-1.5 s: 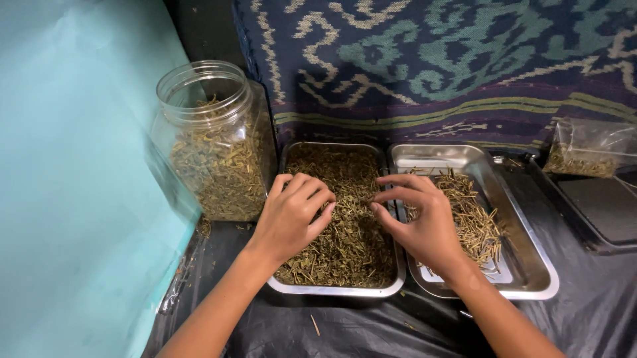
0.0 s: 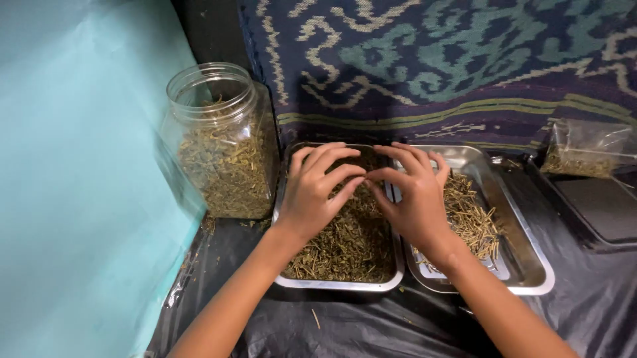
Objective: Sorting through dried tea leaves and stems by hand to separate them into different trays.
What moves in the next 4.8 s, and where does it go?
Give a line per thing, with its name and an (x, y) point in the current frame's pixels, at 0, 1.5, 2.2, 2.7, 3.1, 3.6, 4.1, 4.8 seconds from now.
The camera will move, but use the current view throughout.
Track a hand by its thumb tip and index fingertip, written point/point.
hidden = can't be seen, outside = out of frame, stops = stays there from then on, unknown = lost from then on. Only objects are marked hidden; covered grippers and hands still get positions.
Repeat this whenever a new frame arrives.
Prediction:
small dried tea leaf: hidden hidden (363, 202) (353, 196) (245, 72) hidden hidden hidden
left hand: (363, 179)/(361, 172) (338, 191)/(335, 191) (362, 212)/(361, 203) (356, 197)/(351, 193) (243, 73)/(238, 75) (311, 141)/(309, 133) (352, 198)/(352, 191) (359, 206)/(360, 202)
right hand: (368, 183)/(369, 180) (371, 221)/(369, 214) (369, 206)/(366, 203) (367, 201)/(363, 198) (368, 198)/(366, 196) (362, 215)/(349, 194) (366, 205)/(366, 202) (362, 204)/(355, 201)

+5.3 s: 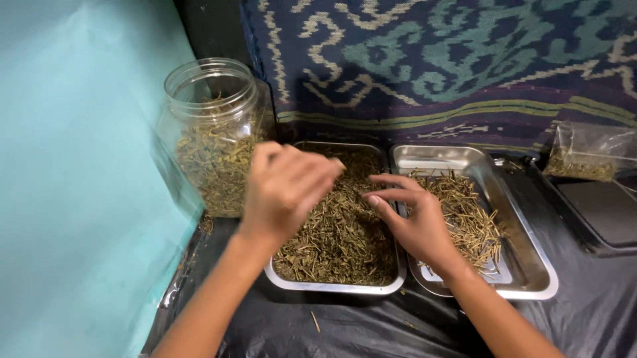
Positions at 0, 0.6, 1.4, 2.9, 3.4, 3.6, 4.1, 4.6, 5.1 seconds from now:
left hand: (336, 171)/(339, 169) (223, 78)/(220, 84) (306, 177)/(314, 162) (310, 185)/(314, 176) (327, 186)/(326, 185) (327, 187)/(327, 186) (329, 195)/(331, 192) stops
right hand: (368, 198)/(361, 193) (365, 203)/(361, 198) (316, 271)/(287, 252) (338, 223)/(317, 193) (349, 210)/(346, 209) (354, 221)/(373, 227) (371, 211)/(366, 205) (360, 200)/(363, 197) (352, 213)/(349, 208)

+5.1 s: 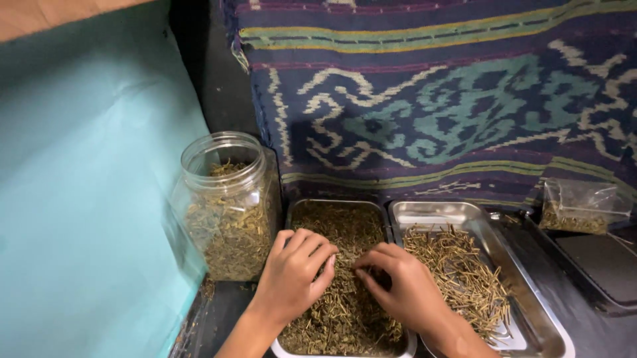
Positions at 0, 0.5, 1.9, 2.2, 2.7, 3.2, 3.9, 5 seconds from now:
thin dried tea stem: hidden hidden (350, 267) (348, 255) (369, 260) (354, 265) (356, 262) (361, 262)
left hand: (334, 257)/(335, 253) (335, 257)/(336, 253) (339, 269)/(339, 263) (333, 262)/(336, 253) (338, 259)/(337, 252) (339, 261)/(339, 257) (341, 263)/(342, 260) (331, 256)/(332, 250)
right hand: (359, 273)/(355, 268) (365, 275)/(358, 269) (361, 275)/(355, 264) (362, 268)/(352, 252) (366, 266)/(368, 262) (367, 279)/(364, 274) (369, 266)/(368, 260) (368, 260)/(365, 257)

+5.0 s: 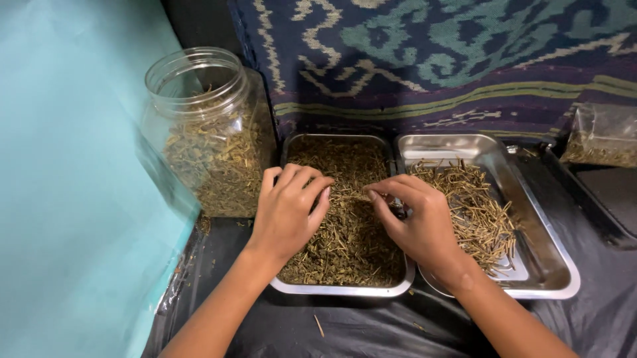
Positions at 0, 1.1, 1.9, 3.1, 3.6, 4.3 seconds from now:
left hand: (327, 190)/(329, 185) (336, 199)/(334, 193) (349, 207)/(345, 202) (349, 208)/(351, 204) (353, 209)/(351, 201) (353, 214)/(348, 199)
right hand: (368, 193)/(364, 191) (424, 173)/(423, 160) (365, 204)/(362, 198) (360, 207)/(355, 198) (356, 213)/(349, 199) (355, 214)/(346, 206)

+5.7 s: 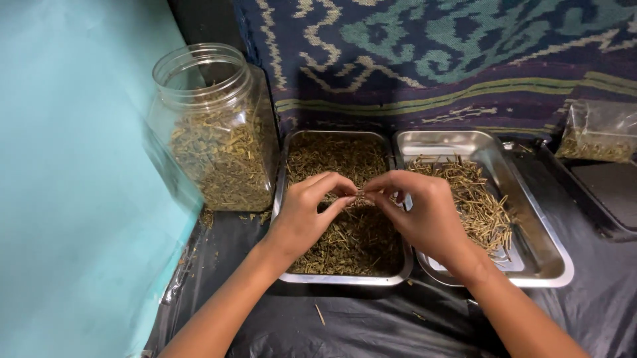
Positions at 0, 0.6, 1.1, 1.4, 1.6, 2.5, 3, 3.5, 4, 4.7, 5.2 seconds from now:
thin dried tea stem: hidden hidden hidden hidden hidden hidden hidden hidden (358, 199) (360, 182) (362, 155)
left hand: (354, 200)/(360, 192) (334, 182)/(335, 179) (320, 169)/(323, 160) (311, 173)/(320, 155) (310, 175)/(320, 157) (342, 202)/(334, 216) (357, 230)/(339, 246) (346, 213)/(341, 196) (347, 205)/(349, 199) (357, 191)/(356, 179) (342, 152)/(344, 144)
right hand: (369, 197)/(363, 186) (371, 219)/(364, 198) (347, 196)/(341, 172) (332, 245)/(317, 205) (334, 219)/(323, 196) (373, 196)/(372, 190) (374, 192)/(374, 189) (373, 196)/(371, 191) (368, 203)/(366, 196) (363, 187)/(364, 183) (369, 157)/(369, 155)

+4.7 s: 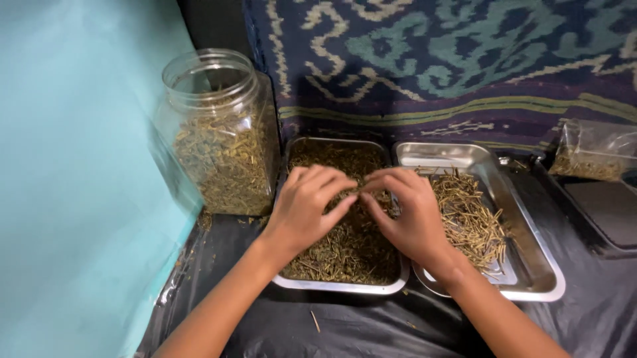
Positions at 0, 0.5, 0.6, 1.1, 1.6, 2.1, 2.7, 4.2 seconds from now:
thin dried tea stem: (358, 190) (361, 164) (358, 169) (361, 168) (371, 176) (433, 158) hidden hidden
left hand: (355, 199)/(355, 187) (341, 160)/(344, 152) (337, 160)/(340, 152) (338, 166)/(343, 162) (338, 170)/(339, 168) (330, 163)/(328, 163) (336, 166)/(334, 169) (349, 178)/(347, 177)
right hand: (362, 195)/(362, 191) (368, 166)/(368, 164) (363, 170)/(363, 168) (367, 172)/(368, 169) (377, 181)/(377, 177) (436, 160)/(442, 159) (360, 236)/(351, 212) (366, 220)/(367, 209)

